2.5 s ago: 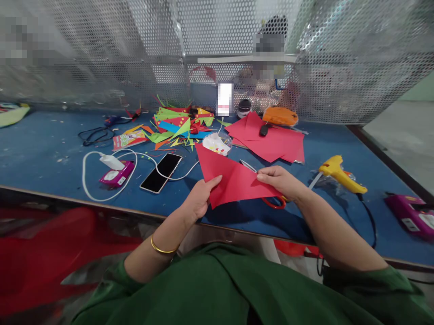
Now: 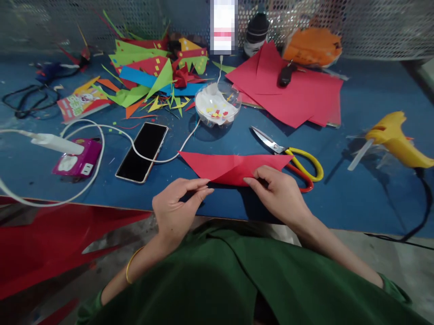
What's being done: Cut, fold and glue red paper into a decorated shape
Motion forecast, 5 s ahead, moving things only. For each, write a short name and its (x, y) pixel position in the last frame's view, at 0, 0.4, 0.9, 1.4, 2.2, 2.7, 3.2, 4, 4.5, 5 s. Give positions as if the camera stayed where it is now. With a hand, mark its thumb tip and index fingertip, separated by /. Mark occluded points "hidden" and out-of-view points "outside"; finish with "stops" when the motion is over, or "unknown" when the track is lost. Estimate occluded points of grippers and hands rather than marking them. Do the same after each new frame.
left hand: (207, 184)/(207, 181) (225, 185)/(225, 189) (223, 183)/(221, 189) (222, 181)/(215, 189) (222, 180)/(213, 188) (222, 180)/(213, 188) (230, 192)/(238, 181) (236, 206)/(239, 185) (211, 208)/(210, 186) (214, 180)/(225, 177)
right hand: (247, 177)/(258, 189) (246, 187)/(244, 188) (244, 184)/(249, 188) (245, 181)/(250, 185) (243, 181)/(254, 186) (242, 180)/(255, 186) (244, 180)/(254, 186) (238, 214)/(239, 189) (247, 207)/(247, 190) (241, 184)/(238, 190)

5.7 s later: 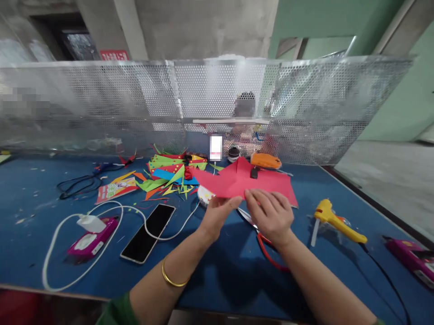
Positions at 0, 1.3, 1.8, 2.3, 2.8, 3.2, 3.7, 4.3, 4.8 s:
folded red paper triangle: (234, 185) (228, 189) (234, 188) (238, 185) (238, 186) (237, 186) (231, 189) (229, 189) (221, 184)
left hand: (243, 197)/(240, 191) (234, 199)/(230, 201) (232, 198)/(229, 199) (228, 193)/(226, 198) (230, 196)/(227, 198) (228, 195)/(226, 197) (234, 199)/(229, 196) (231, 198)/(227, 197) (224, 192)/(221, 194)
right hand: (251, 199)/(245, 194) (244, 198)/(246, 201) (246, 198)/(249, 198) (250, 193)/(257, 202) (250, 193)/(258, 202) (249, 194)/(260, 204) (248, 194)/(252, 203) (247, 193)/(251, 200) (279, 247)/(267, 229)

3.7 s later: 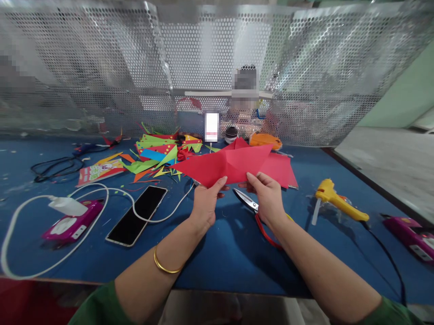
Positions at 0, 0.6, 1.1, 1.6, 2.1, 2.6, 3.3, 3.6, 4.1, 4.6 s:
folded red paper triangle: (227, 166) (224, 167) (215, 161) (212, 142) (204, 147) (211, 153) (215, 156) (220, 156) (223, 158) (221, 161)
scissors with red and yellow handles: (257, 210) (257, 210) (258, 212) (268, 183) (249, 190) (243, 200) stops
left hand: (230, 177)/(224, 175) (227, 176)/(222, 176) (218, 170)/(216, 173) (212, 153)/(211, 157) (209, 155)/(207, 156) (216, 161)/(214, 164) (221, 164)/(218, 169) (224, 167)/(221, 170) (227, 170)/(224, 170) (229, 171)/(226, 171)
right hand: (247, 171)/(250, 181) (245, 170)/(249, 179) (276, 226)/(263, 209) (256, 194)/(258, 183) (240, 199)/(244, 192) (236, 210)/(237, 202) (244, 208)/(236, 200) stops

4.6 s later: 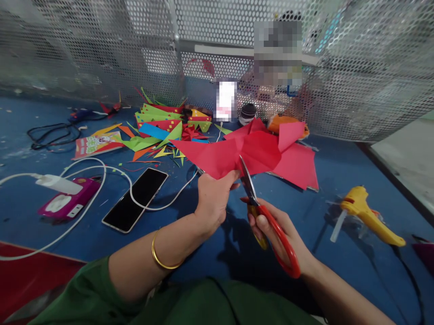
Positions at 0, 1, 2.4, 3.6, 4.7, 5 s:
folded red paper triangle: (234, 153) (232, 154) (227, 156) (230, 154) (217, 169) (216, 173)
left hand: (243, 168)/(238, 166) (244, 168)/(240, 165) (238, 162)/(235, 164) (237, 158)/(237, 163) (225, 168)/(221, 162) (222, 170)/(220, 163)
right hand: (254, 215)/(242, 202) (255, 214)/(241, 204) (252, 216)/(241, 210) (252, 214)/(243, 206) (257, 225)/(248, 204) (257, 226)/(249, 205)

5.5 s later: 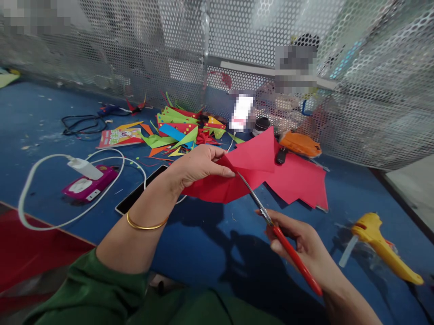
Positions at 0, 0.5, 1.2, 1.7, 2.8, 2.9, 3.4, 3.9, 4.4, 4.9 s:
folded red paper triangle: (233, 176) (230, 184) (231, 184) (230, 184) (231, 186) (231, 186) (232, 186) (233, 183) (229, 161) (224, 183)
scissors with red and yellow handles: (272, 226) (271, 228) (270, 226) (269, 226) (268, 227) (269, 227) (270, 227) (269, 226) (277, 222) (283, 197)
left hand: (236, 176)/(237, 168) (238, 181)/(243, 170) (238, 181)/(241, 168) (238, 179)/(242, 166) (238, 182)/(242, 169) (238, 181)/(241, 169) (240, 181)/(241, 170) (239, 179)/(243, 168) (233, 161)/(231, 153) (239, 174)/(234, 173)
right hand: (264, 239)/(255, 215) (267, 241)/(250, 219) (265, 238)/(250, 215) (264, 238)/(251, 217) (262, 239)/(249, 222) (263, 240)/(249, 222) (264, 239)/(250, 222) (262, 240)/(252, 216) (267, 235)/(267, 209) (283, 204)/(290, 198)

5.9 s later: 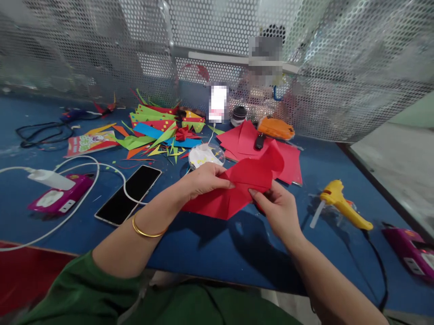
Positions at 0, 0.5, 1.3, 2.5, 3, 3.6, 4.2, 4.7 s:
folded red paper triangle: (234, 188) (242, 185) (216, 223) (218, 227) (220, 224) stops
left hand: (238, 188)/(237, 185) (246, 189)/(241, 184) (227, 217)/(224, 212) (217, 220)/(220, 222) (222, 227)/(220, 220) (222, 218)/(218, 221) (220, 217)/(218, 220) (223, 220)/(229, 218)
right hand: (250, 188)/(250, 182) (269, 179)/(276, 166) (237, 225)/(230, 217) (236, 225)/(230, 221) (237, 216)/(235, 218) (236, 214)/(238, 217) stops

